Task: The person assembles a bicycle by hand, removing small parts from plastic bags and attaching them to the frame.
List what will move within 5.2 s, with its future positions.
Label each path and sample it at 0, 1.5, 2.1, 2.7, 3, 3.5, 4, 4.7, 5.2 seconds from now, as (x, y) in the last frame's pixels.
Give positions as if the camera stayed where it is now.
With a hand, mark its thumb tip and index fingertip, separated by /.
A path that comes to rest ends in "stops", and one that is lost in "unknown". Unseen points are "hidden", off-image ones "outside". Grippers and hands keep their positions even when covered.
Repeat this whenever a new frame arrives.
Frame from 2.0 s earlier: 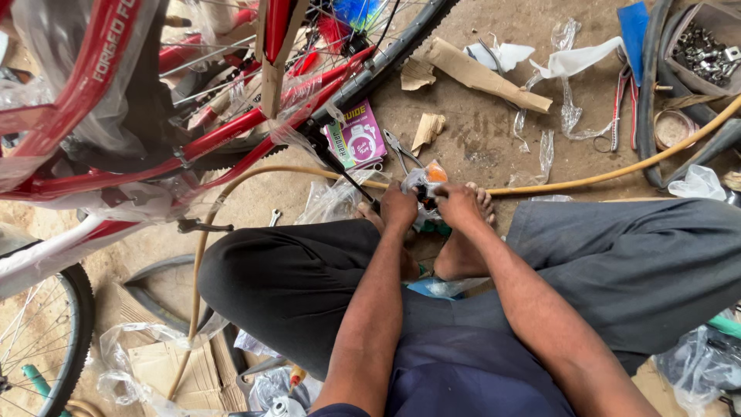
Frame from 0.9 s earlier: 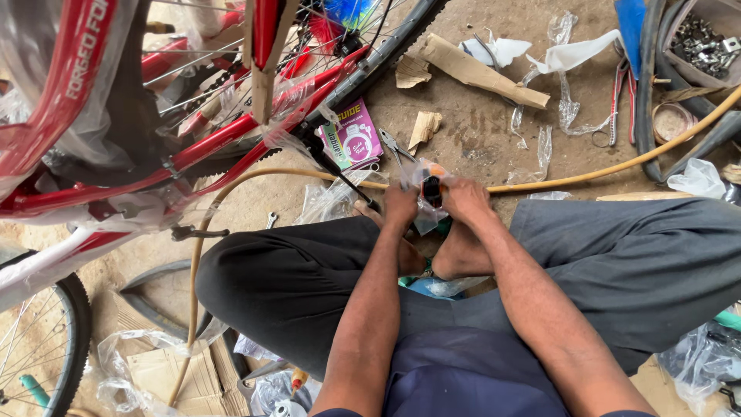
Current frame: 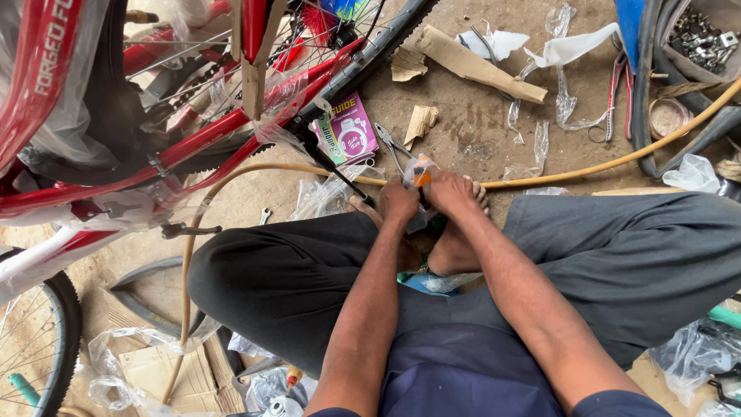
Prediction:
clear plastic parts bag: (420, 183) (430, 181) (429, 185) (431, 189) (430, 185) (424, 174) (426, 169) (421, 172) (431, 183)
left hand: (412, 187)/(405, 184) (414, 178)/(407, 176) (414, 178)/(407, 177) (414, 175)/(406, 178) (412, 174)/(405, 179) (401, 176)/(394, 179) stops
right hand: (433, 184)/(434, 175) (443, 198)/(445, 181) (435, 199)/(439, 184) (480, 158)/(491, 162) (450, 169)/(456, 160) (429, 200)/(419, 192) (419, 200)/(415, 193) (417, 204)/(412, 190) (476, 145)/(477, 145)

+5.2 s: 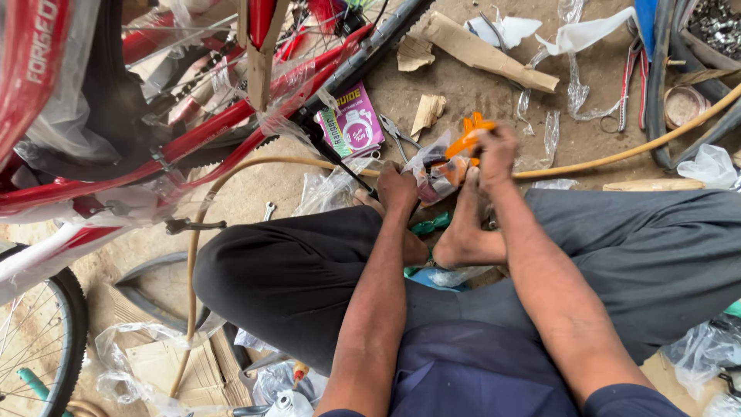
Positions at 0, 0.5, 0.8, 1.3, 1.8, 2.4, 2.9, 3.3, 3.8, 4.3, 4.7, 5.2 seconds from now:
clear plastic parts bag: (435, 171) (431, 167) (434, 156) (438, 170) (436, 163) (442, 155) (441, 165) (441, 162) (440, 157) (442, 165) stops
orange spoke reflector: (467, 140) (513, 121) stops
orange spoke reflector: hidden hidden hidden hidden hidden hidden (470, 133) (491, 142) (513, 151) stops
black plastic mounting bracket: hidden hidden hidden (477, 143) (478, 147) (480, 152) (480, 152) (480, 152) (480, 152) (487, 146) (478, 129) (471, 117)
left hand: (404, 170)/(401, 170) (403, 170)/(400, 162) (405, 164)/(404, 153) (408, 166)/(406, 157) (411, 167)/(406, 162) (416, 165)/(412, 162) (418, 161)/(413, 161) (419, 159)/(413, 160) (418, 160)/(414, 161) (410, 157)/(406, 158) (413, 155)/(409, 158) (423, 165)/(421, 162)
right hand: (481, 131)/(482, 132) (446, 153)/(446, 145) (425, 180)/(421, 171) (484, 133)/(486, 126) (452, 155)/(448, 147) (428, 177)/(425, 175) (490, 115)/(486, 107) (509, 125)/(515, 115) (438, 165)/(432, 159) (489, 147)/(485, 138) (491, 135)/(492, 128) (458, 170)/(447, 163)

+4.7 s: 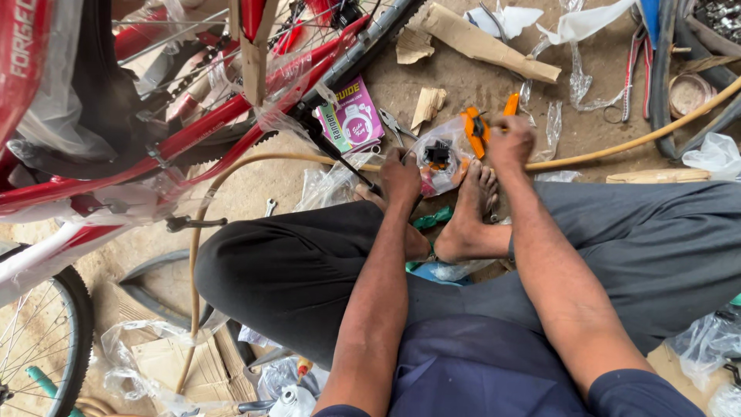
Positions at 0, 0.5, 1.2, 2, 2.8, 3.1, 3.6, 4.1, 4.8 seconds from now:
black plastic mounting bracket: hidden hidden (448, 155) (492, 124) stops
left hand: (412, 152)/(408, 155) (423, 162)/(420, 159) (424, 157)/(419, 157) (418, 160)/(415, 161) (420, 163)/(415, 164) (419, 163)/(416, 162) (421, 163)/(416, 164) (421, 166)/(417, 167) (426, 179)/(424, 176)
right hand: (491, 132)/(492, 124) (458, 167)/(447, 160) (457, 159)/(455, 154) (444, 174)/(439, 167) (438, 179)/(440, 168) (433, 185)/(433, 179) (450, 172)/(453, 166) (440, 189)/(436, 183) (443, 184)/(467, 166)

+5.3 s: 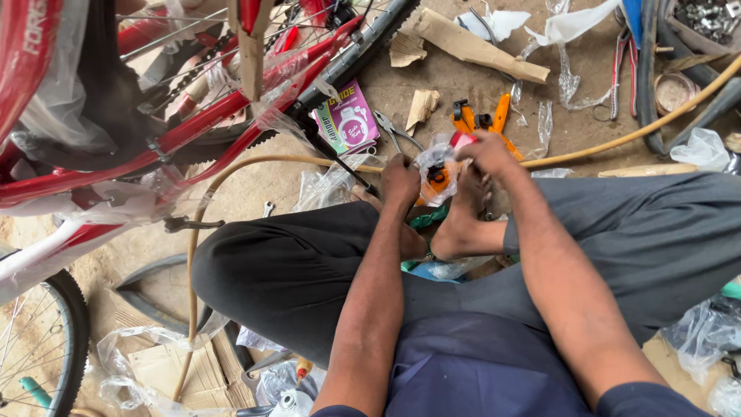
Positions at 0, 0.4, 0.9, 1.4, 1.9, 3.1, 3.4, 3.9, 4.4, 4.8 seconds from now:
clear plastic parts bag: (437, 171) (438, 168) (436, 168) (443, 157) (441, 153) (464, 169) (461, 172) (460, 178) (451, 173) (457, 169)
red reflector with black back: (460, 139) (493, 127) (494, 94) stops
white reflector with grey back: (467, 144) (475, 137) (456, 116) stops
left hand: (416, 163)/(411, 163) (415, 160)/(411, 162) (415, 159)/(411, 161) (424, 160)/(420, 161) (394, 148)/(395, 156) (406, 139)/(447, 139) (416, 142)/(444, 142) (416, 152)/(445, 160) (396, 143)/(425, 141) (413, 143)/(446, 154)
right hand: (456, 153)/(461, 142) (484, 135)/(482, 136) (456, 154)/(449, 143) (447, 182)/(448, 163) (455, 156)/(462, 133) (452, 187)/(457, 167) (451, 184)/(454, 169) (458, 166)/(446, 169) (454, 173)/(447, 168) (447, 183)/(448, 169)

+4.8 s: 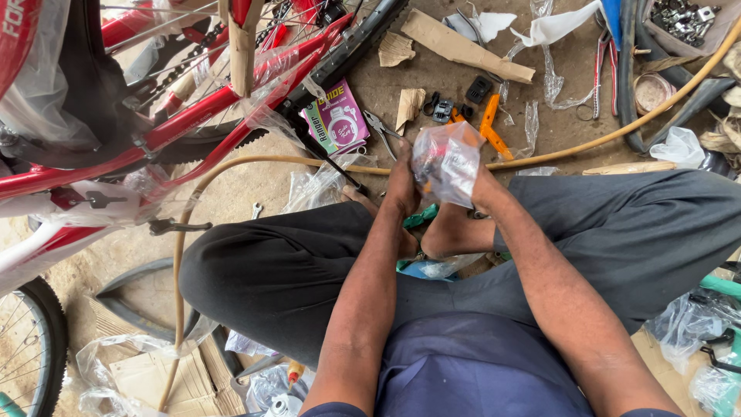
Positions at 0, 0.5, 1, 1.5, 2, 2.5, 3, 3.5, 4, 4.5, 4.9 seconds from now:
clear plastic parts bag: (446, 164) (440, 172) (434, 175) (444, 177) (441, 179) (438, 186) (437, 206) (438, 192) (438, 196) hidden hidden
left hand: (402, 139)/(434, 150) (394, 139)/(431, 142) (387, 139)/(423, 148) (416, 148)/(435, 159) (409, 150)/(434, 160) (440, 171)/(407, 159) (430, 165)/(430, 155) (431, 165)/(422, 154) (409, 144)/(444, 151) (410, 130)/(451, 130) (389, 125)/(462, 117)
right hand: (436, 179)/(437, 165) (424, 187)/(426, 167) (422, 192)/(424, 175) (426, 188)/(428, 183) (422, 187)/(426, 181) (426, 193)/(430, 171) (444, 193)/(442, 180) (455, 163)/(451, 160) (433, 169)/(430, 163) (476, 135)/(468, 128) (467, 162)/(464, 148)

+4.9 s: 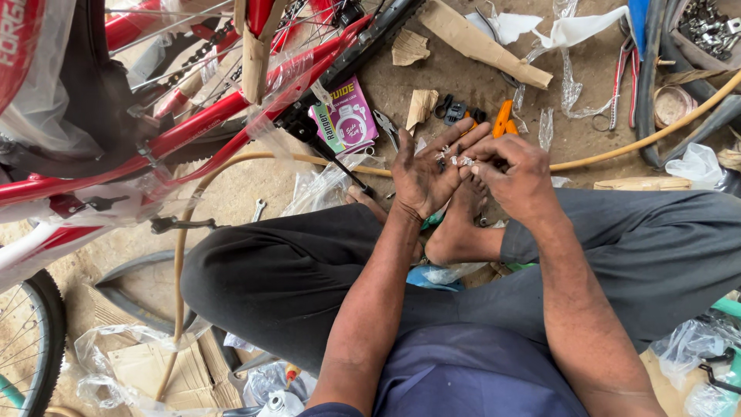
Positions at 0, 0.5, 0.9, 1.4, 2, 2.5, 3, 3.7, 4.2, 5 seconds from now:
clear plastic parts bag: hidden hidden hidden hidden hidden hidden hidden (419, 190) (422, 168) outside
handful of small screws and nuts: (459, 160) (460, 160) (456, 157) (458, 159) (454, 157) (456, 161) (455, 163) (386, 148) (388, 146) hidden
left hand: (397, 127)/(472, 121) (391, 130)/(474, 121) (390, 131)/(471, 118) (393, 132)/(474, 120) (398, 127)/(470, 123) (403, 129)/(473, 130) (405, 129)/(472, 131) (364, 123)/(388, 127) (364, 124)/(387, 128) (342, 110)/(360, 119)
right hand: (475, 167)/(473, 153) (481, 155)/(478, 150) (497, 154)/(502, 144) (473, 171)/(477, 160) (474, 157)/(463, 139) (471, 159)/(466, 147) (468, 163)/(467, 152) (412, 174)/(413, 164) (423, 194)/(402, 168) outside

